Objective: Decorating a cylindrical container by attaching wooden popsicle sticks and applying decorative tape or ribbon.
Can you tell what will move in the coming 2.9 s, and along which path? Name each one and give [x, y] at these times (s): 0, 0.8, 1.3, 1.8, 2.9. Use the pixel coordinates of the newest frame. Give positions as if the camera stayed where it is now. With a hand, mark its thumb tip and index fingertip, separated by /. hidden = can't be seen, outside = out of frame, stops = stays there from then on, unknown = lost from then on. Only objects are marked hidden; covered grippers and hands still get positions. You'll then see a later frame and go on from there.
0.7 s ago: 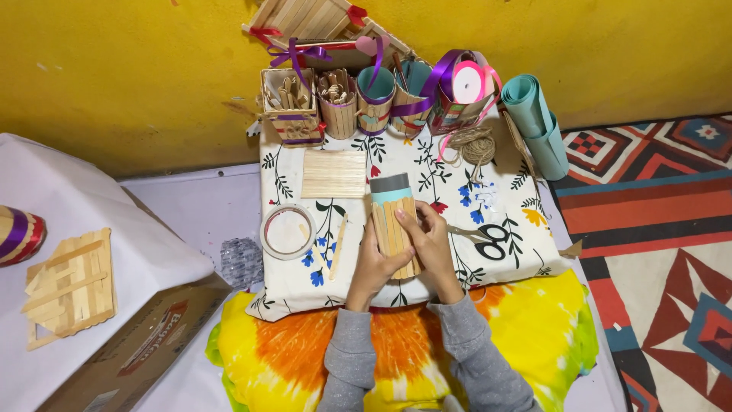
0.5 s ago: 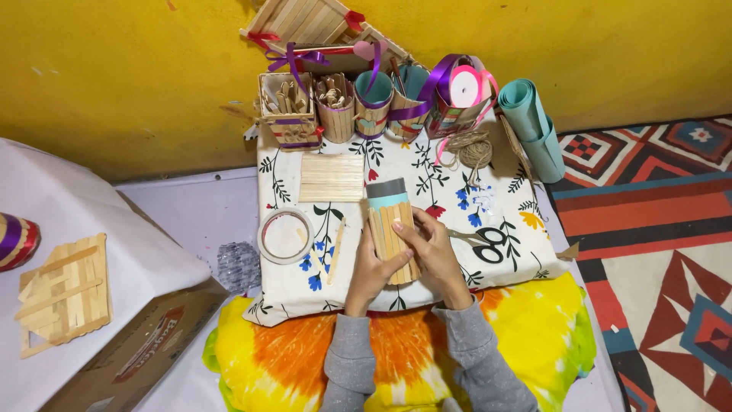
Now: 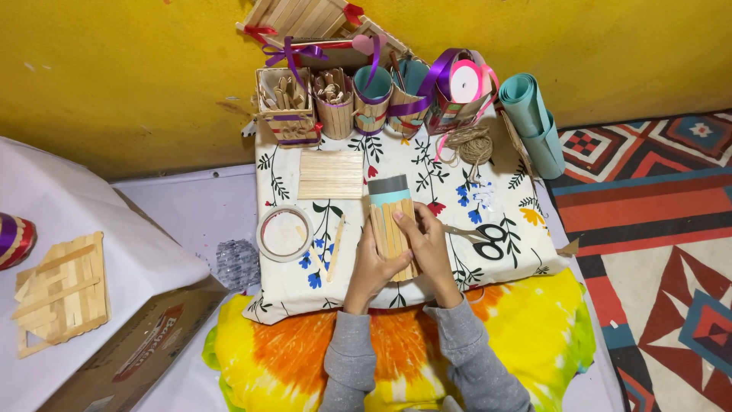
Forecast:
popsicle-stick-covered cylinder with teal and gray rim: [393, 227] [381, 244] [383, 265] [392, 274] [391, 218]
left hand: [412, 252]/[388, 204] [388, 235]/[363, 212] [389, 255]/[367, 228] [396, 259]/[380, 235] [393, 197]/[386, 184]
right hand: [393, 210]/[393, 202] [398, 252]/[400, 239] [400, 269]/[400, 259] [404, 274]/[409, 271] [401, 210]/[402, 200]

